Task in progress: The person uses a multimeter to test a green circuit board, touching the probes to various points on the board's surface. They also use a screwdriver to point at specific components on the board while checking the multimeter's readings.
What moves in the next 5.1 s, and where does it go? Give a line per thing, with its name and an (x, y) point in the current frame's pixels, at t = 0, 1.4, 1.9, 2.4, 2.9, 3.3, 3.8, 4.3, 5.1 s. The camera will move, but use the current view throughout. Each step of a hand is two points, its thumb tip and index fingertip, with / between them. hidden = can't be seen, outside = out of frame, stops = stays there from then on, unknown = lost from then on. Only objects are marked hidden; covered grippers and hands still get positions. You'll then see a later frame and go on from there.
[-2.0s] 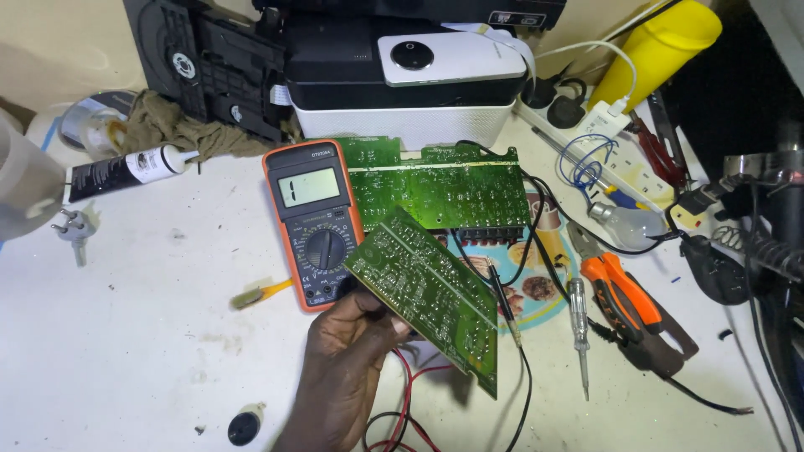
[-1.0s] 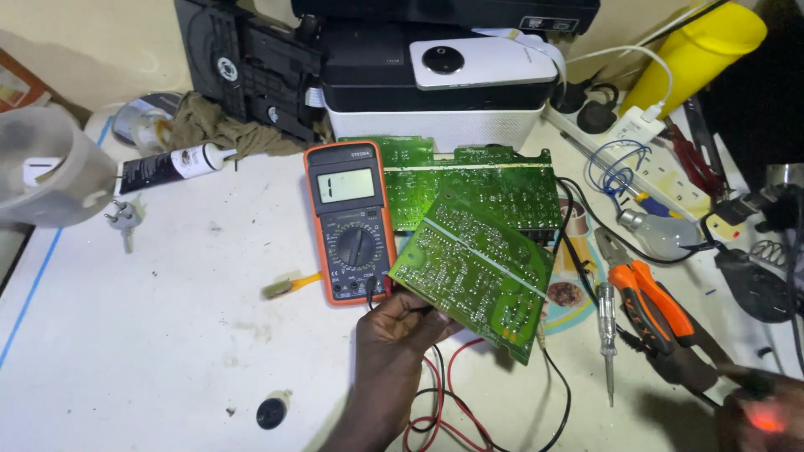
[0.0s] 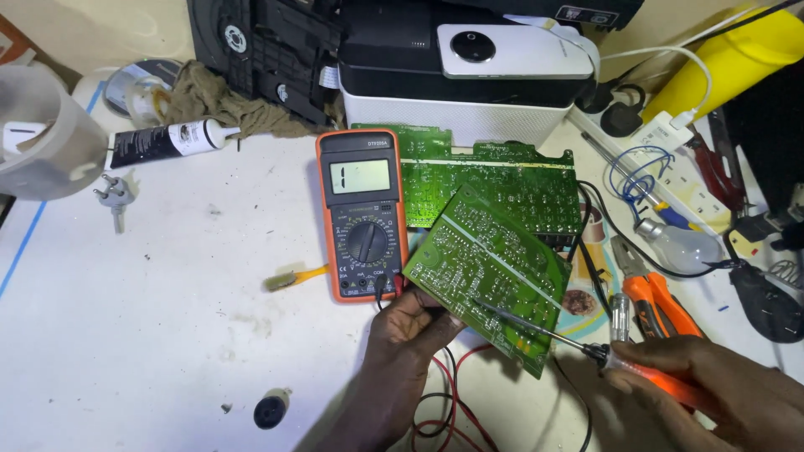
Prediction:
left hand: (464, 319)/(464, 295) (464, 315)/(465, 294) (466, 317)/(466, 295) (467, 321)/(468, 300) (480, 342)/(471, 302) (477, 336)/(470, 305) (479, 337)/(471, 305) (470, 325)/(464, 308) (468, 316)/(470, 295)
right hand: (631, 392)/(609, 349) (632, 403)/(604, 369) (636, 398)/(603, 366) (644, 404)/(609, 370) (634, 401)/(613, 375) (625, 386)/(607, 362) (618, 399)/(609, 370) (632, 397)/(612, 362) (628, 401)/(604, 362)

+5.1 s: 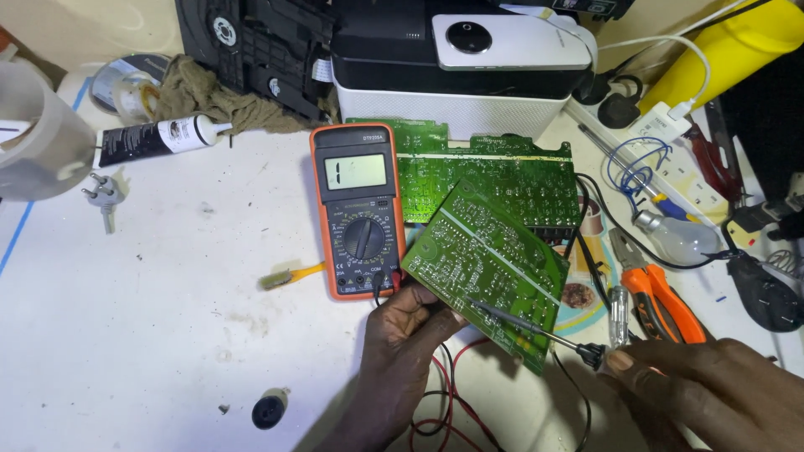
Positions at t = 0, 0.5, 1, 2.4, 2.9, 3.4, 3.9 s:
orange-handled soldering iron: (592, 355) (594, 357) (593, 352) (593, 339) stops
right hand: (628, 394)/(604, 356) (629, 381)/(606, 356) (627, 390)/(611, 352) (614, 376)/(601, 337) (633, 381)/(610, 347) stops

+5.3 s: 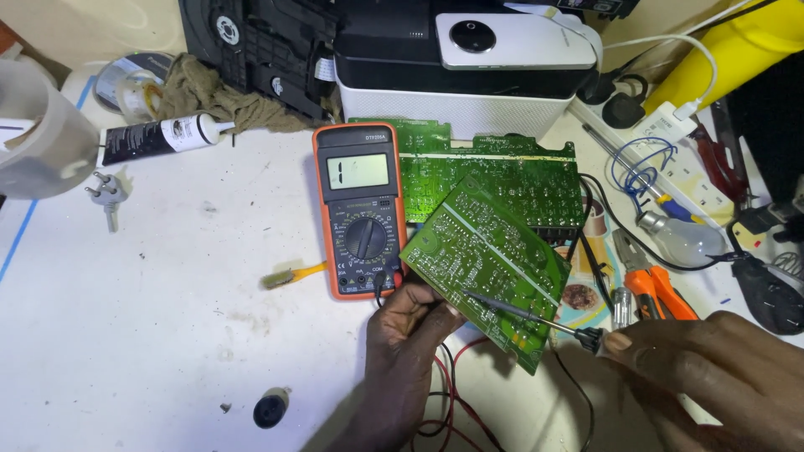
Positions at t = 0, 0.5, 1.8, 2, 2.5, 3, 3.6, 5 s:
orange-handled soldering iron: (590, 338) (592, 341) (574, 329) (573, 328) (573, 326) (564, 312) (561, 314) (568, 312)
left hand: (459, 309)/(461, 301) (451, 305)/(457, 298) (446, 302)/(444, 290) (450, 301)/(444, 289) (448, 304)/(443, 291) (435, 303)/(436, 304) (431, 305)/(432, 297) (476, 329)/(443, 292)
right hand: (625, 374)/(604, 339) (628, 376)/(610, 347) (594, 351)/(587, 330) (601, 352)/(590, 329) (605, 352)/(590, 332) (604, 338)/(581, 321) (584, 338)/(579, 319) (590, 337)/(585, 316)

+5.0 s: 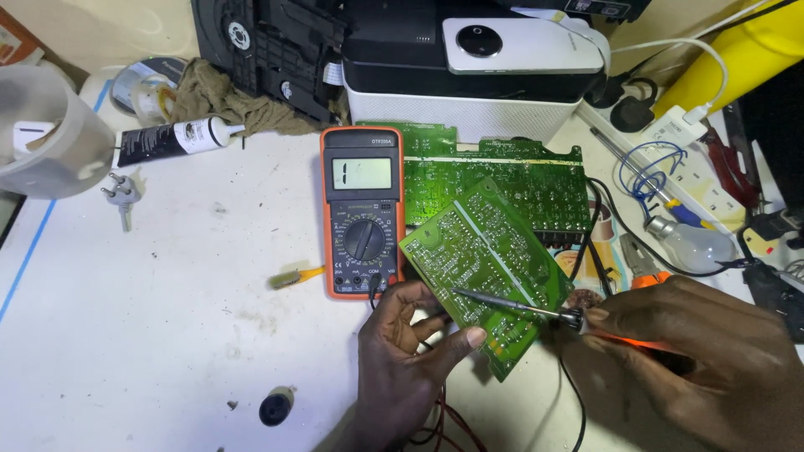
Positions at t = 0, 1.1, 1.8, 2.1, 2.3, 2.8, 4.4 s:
orange-handled soldering iron: (573, 319) (579, 322) (578, 325) (581, 325) (580, 322) (580, 324) (765, 317)
left hand: (480, 333)/(448, 296) (454, 314)/(448, 294) (457, 311)/(455, 311) (455, 313)/(457, 305) (456, 313)/(459, 303) (457, 311)/(457, 305) (427, 312)/(430, 307)
right hand: (596, 344)/(590, 323) (591, 336)/(598, 329) (596, 342)/(599, 328) (607, 347)/(611, 320) (610, 347)/(603, 319) (607, 349)/(602, 320) (756, 342)/(716, 329)

